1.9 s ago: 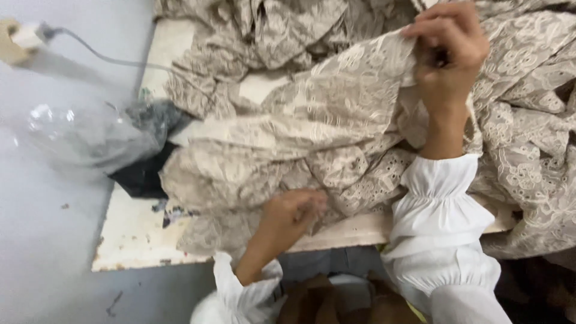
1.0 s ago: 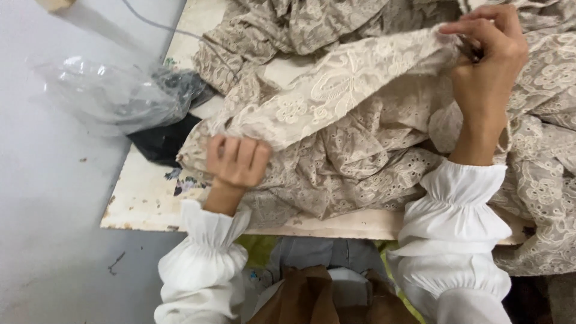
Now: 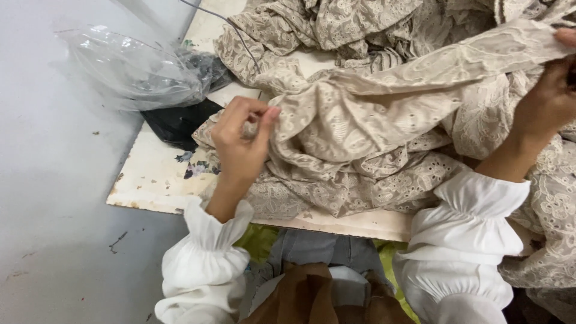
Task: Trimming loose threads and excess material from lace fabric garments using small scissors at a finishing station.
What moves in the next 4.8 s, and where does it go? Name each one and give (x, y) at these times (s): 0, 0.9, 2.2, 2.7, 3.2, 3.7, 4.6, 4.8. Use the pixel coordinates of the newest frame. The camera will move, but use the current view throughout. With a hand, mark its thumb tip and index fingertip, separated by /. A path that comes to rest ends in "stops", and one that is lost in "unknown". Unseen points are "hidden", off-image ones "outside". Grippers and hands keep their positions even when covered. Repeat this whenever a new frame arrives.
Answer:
small dark thread snips: (571, 79) (369, 128) (334, 209) (405, 140) (489, 193) (480, 152) (465, 22) (468, 8)
beige lace garment: (360, 135) (367, 143) (310, 151) (317, 158) (331, 170) (359, 206) hidden hidden
left hand: (274, 106)/(270, 108) (305, 132)/(304, 128) (303, 213)/(301, 214) (298, 220)/(283, 195) (297, 228)/(311, 212) (330, 261)/(341, 222) (378, 65)/(384, 56) (357, 42)/(360, 32)
right hand: (561, 53)/(554, 37) (340, 125)/(344, 117) (339, 215)/(329, 204) (387, 146)/(398, 124) (457, 176)/(461, 160) (444, 138)/(444, 120) (471, 8)/outside (457, 16)/(463, 3)

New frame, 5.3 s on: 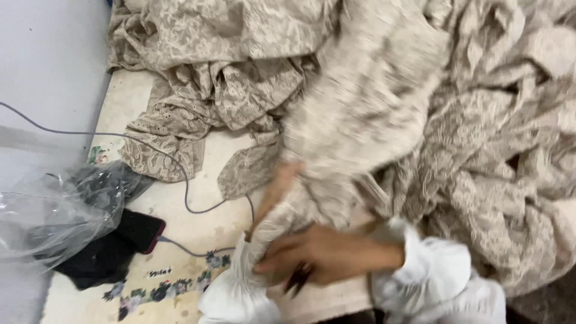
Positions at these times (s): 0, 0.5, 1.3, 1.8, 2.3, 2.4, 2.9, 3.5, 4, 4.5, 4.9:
small dark thread snips: (299, 277) (377, 113) (435, 184) (421, 159) (407, 133) (402, 124) (359, 197) (332, 232) (349, 119) (321, 145) (343, 119)
beige lace garment: (360, 108) (261, 172) (308, 198) (295, 218) (314, 218) (295, 222) (258, 238) (297, 224) (304, 192) (292, 193) (303, 199)
left hand: (300, 170)/(301, 157) (188, 173)/(170, 162) (224, 203)/(220, 173) (171, 184)/(168, 176) (268, 246)/(247, 189) (330, 253)/(312, 191) outside (259, 162)/(253, 155) (261, 159)/(259, 166) (274, 148)/(278, 141) (262, 142)/(265, 134)
right hand: (301, 270)/(256, 270) (355, 105)/(361, 89) (416, 167)/(411, 168) unknown

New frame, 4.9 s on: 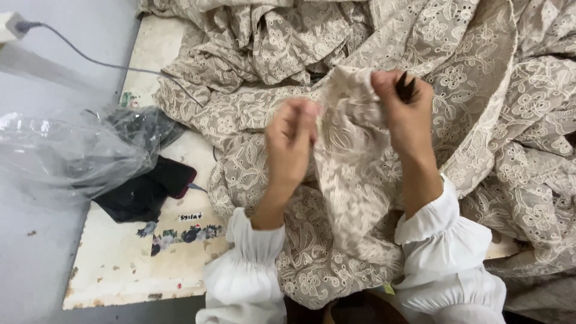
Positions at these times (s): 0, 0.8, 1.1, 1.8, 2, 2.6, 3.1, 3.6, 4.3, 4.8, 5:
small dark thread snips: (405, 89) (399, 101) (423, 113) (398, 94) (414, 88) (405, 80) (407, 139) (357, 133) (420, 201) (371, 172) (377, 178)
beige lace garment: (351, 176) (345, 179) (347, 173) (341, 171) (336, 171) (334, 176) (333, 175) (334, 177) (333, 175) (335, 178) (337, 181)
left hand: (310, 109)/(313, 101) (300, 116)/(301, 117) (270, 115)/(271, 112) (270, 106)/(283, 110) (265, 105)/(283, 107) (299, 115)/(273, 100) (296, 132)/(269, 113) (303, 141)/(268, 112) (303, 142)/(255, 116) (303, 141)/(317, 146) (307, 142)/(314, 156)
right hand: (364, 84)/(368, 98) (387, 80)/(381, 78) (425, 81)/(419, 84) (374, 87)/(380, 92) (395, 79)/(384, 94) (383, 82)/(370, 72) (377, 168)/(380, 126) (350, 140)/(358, 123) (377, 191)/(377, 184) (342, 139)/(349, 125) (348, 152)/(346, 154)

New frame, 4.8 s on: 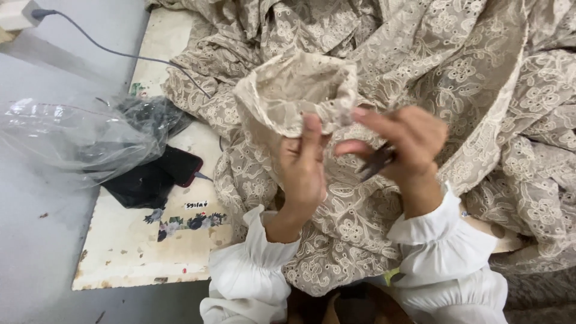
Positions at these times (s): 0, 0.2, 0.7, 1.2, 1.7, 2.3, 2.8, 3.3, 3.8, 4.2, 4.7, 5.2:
small dark thread snips: (378, 160) (384, 166) (404, 151) (410, 125) (468, 129) (412, 145) (417, 166) (371, 129) (402, 105) (460, 123) (443, 115) (415, 123)
beige lace garment: (342, 167) (345, 169) (343, 169) (348, 172) (356, 168) (357, 170) (345, 167) (345, 172) (343, 168) (346, 167) (348, 167) (360, 168)
left hand: (312, 129)/(325, 135) (316, 130)/(322, 143) (307, 132)/(316, 157) (350, 132)/(332, 98) (356, 146)/(336, 125) (350, 133)/(313, 104) (335, 129)/(302, 113) (331, 137)/(293, 120) (283, 119)/(275, 127) (283, 129)/(283, 124) (337, 135)/(344, 136) (346, 138)/(352, 131)
right hand: (351, 127)/(358, 113) (356, 140)/(354, 142) (361, 146)/(376, 129) (374, 117)/(372, 122) (420, 122)/(421, 110) (376, 134)/(387, 136) (378, 162)/(379, 147) (366, 136)/(377, 123) (364, 105)/(369, 99) (411, 115)/(420, 113) (404, 95)/(405, 79) (405, 135)/(418, 105)

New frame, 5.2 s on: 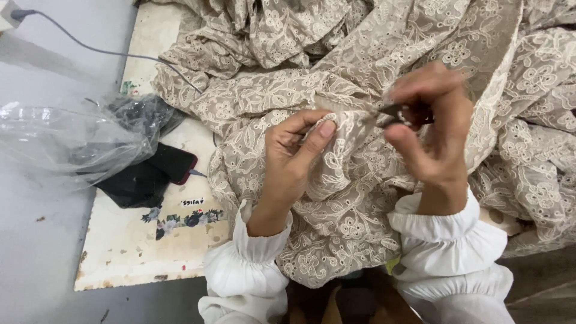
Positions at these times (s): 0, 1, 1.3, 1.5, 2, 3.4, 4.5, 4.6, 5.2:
small dark thread snips: (400, 113) (385, 146) (364, 146) (377, 132) (397, 122) (387, 89) (495, 34) (503, 47) (396, 92)
beige lace garment: (347, 162) (331, 161) (325, 160) (327, 163) (333, 163) (333, 163) (338, 153) (342, 156) (324, 157)
left hand: (331, 131)/(338, 124) (275, 117)/(281, 117) (299, 121)/(291, 97) (302, 116)/(281, 109) (313, 126)/(290, 121) (305, 132)/(287, 128) (269, 80)/(233, 52) (291, 97)/(259, 60) (290, 94)/(280, 105)
right hand: (391, 126)/(404, 95) (373, 108)/(378, 115) (354, 123)/(352, 116) (348, 117)/(354, 103) (367, 136)/(372, 110) (354, 84)/(362, 59) (442, 33)/(444, 39) (500, 19)/(485, 32) (374, 81)/(369, 55)

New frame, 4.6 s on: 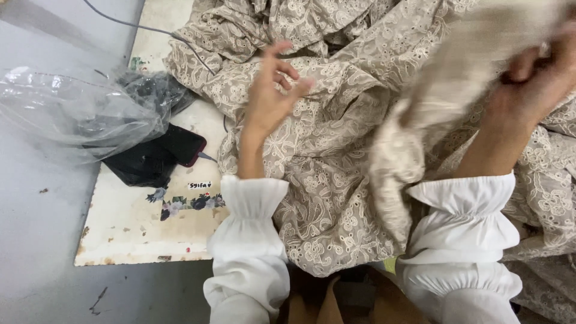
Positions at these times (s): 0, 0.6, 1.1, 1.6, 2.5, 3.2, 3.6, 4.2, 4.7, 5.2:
small dark thread snips: (543, 54) (432, 91) (402, 128) (448, 105) (480, 69) (459, 72) (404, 116) (441, 129) (414, 107) (397, 116)
left hand: (318, 88)/(288, 46) (322, 83)/(309, 94) (350, 97)/(344, 92) (281, 97)/(282, 101) (330, 90)/(321, 96) (289, 75)/(305, 76) (338, 94)/(322, 76) (342, 106)/(305, 66) (351, 127)/(333, 89) (352, 131)/(335, 95)
right hand: (544, 25)/(526, 38) (409, 77)/(410, 49) (372, 100)/(376, 94) (444, 69)/(444, 65) (459, 63)/(448, 70) (416, 74)/(423, 71) (372, 119)/(374, 103) (393, 126)/(422, 82) (405, 112)/(422, 93) (390, 124)/(401, 111)

